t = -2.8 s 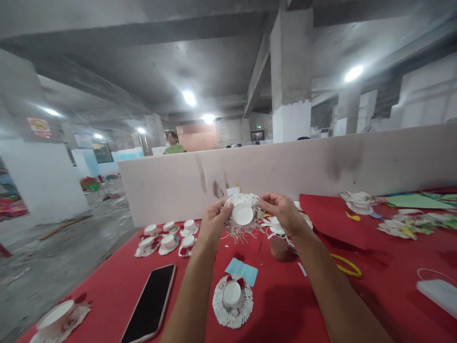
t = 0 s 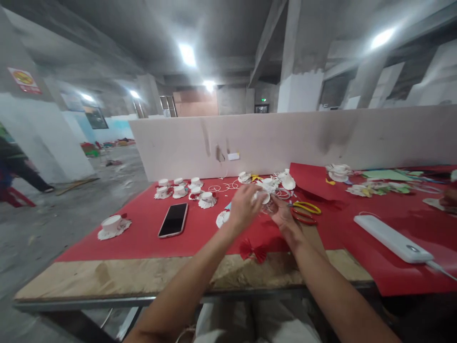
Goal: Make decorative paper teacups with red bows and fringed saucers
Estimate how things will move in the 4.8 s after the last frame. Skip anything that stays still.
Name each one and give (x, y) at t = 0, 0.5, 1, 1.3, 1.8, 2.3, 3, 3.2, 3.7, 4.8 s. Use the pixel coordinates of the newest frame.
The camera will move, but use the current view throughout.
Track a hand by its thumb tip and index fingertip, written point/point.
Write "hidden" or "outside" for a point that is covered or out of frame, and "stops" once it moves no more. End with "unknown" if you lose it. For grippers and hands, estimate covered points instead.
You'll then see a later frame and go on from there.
white paper cup with fringed rim: (263, 197) (252, 209) (252, 209) (253, 210) (254, 208) (249, 205) (251, 204) (249, 203) (249, 204) (259, 212)
left hand: (268, 197)/(265, 195) (246, 200)/(241, 208) (244, 201)/(242, 208) (245, 202)/(243, 208) (246, 201)/(243, 209) (241, 198)/(241, 204) (243, 199)/(241, 204) (242, 199)/(240, 203) (241, 199)/(240, 204) (250, 206)/(244, 213)
right hand: (271, 195)/(269, 197) (260, 201)/(261, 200) (270, 195)/(268, 195) (262, 200)/(261, 199) (263, 196)/(265, 202) (275, 190)/(266, 194) (268, 192)/(268, 196) (266, 195)/(264, 197) (273, 192)/(270, 194) (270, 194)/(271, 193)

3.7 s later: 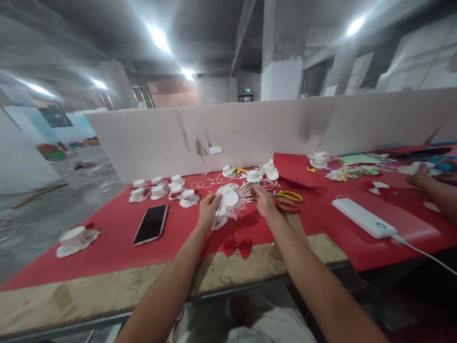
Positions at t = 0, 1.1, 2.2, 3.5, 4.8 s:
white paper cup with fringed rim: (231, 199) (241, 207) stops
left hand: (222, 195)/(221, 200) (232, 202)/(226, 209) (232, 202)/(226, 209) (232, 201)/(230, 205) (231, 200)/(230, 203)
right hand: (254, 185)/(252, 187) (251, 188)/(253, 187) (247, 191)/(249, 192) (240, 194)/(243, 197) (241, 192)/(247, 201)

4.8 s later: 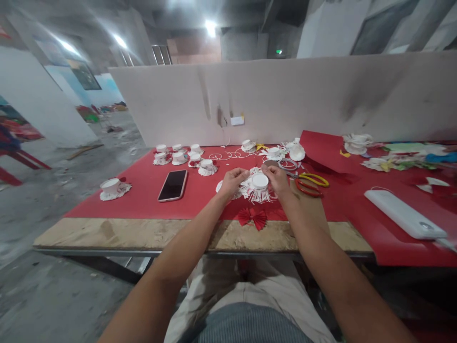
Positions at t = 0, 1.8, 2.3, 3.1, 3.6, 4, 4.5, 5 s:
white paper cup with fringed rim: (259, 182) (242, 169) (244, 173) (247, 179) (248, 183) (247, 185) (247, 187) (248, 189)
left hand: (251, 173)/(249, 176) (230, 162)/(229, 165) unknown

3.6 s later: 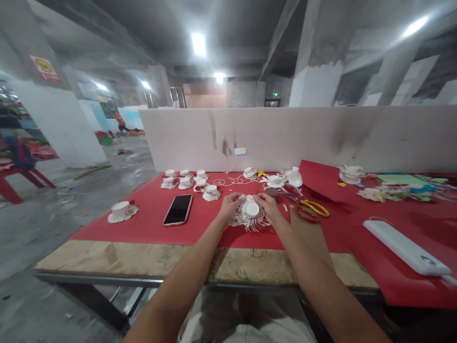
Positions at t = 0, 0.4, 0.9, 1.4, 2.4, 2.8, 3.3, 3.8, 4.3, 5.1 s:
left hand: (247, 198)/(246, 198) (247, 197)/(247, 199) (248, 200)/(248, 199) (246, 199)/(247, 200) (248, 200)/(248, 202) (249, 202)/(249, 198) (252, 205)/(252, 199) (252, 205)/(251, 199) (248, 200)/(246, 207) (247, 198)/(244, 200)

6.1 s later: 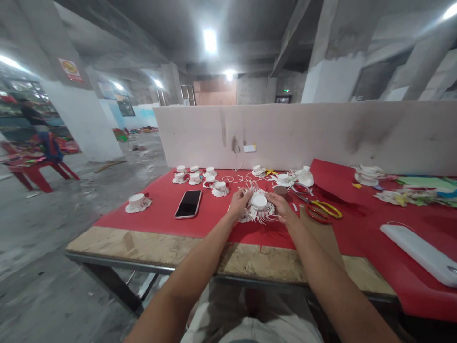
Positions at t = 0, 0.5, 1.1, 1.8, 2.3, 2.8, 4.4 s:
left hand: (253, 191)/(251, 195) (254, 192)/(250, 196) (253, 193)/(250, 193) (255, 195)/(252, 194) (256, 197)/(252, 195) stops

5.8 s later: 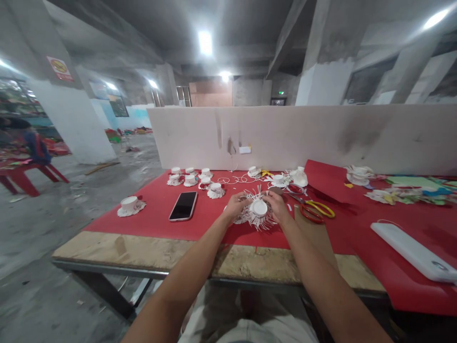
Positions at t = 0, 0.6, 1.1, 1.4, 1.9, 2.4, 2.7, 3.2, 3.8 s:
right hand: (261, 197)/(262, 195) (267, 190)/(267, 191) (262, 195)/(264, 193) (261, 197)/(261, 194) (262, 195)/(262, 192) stops

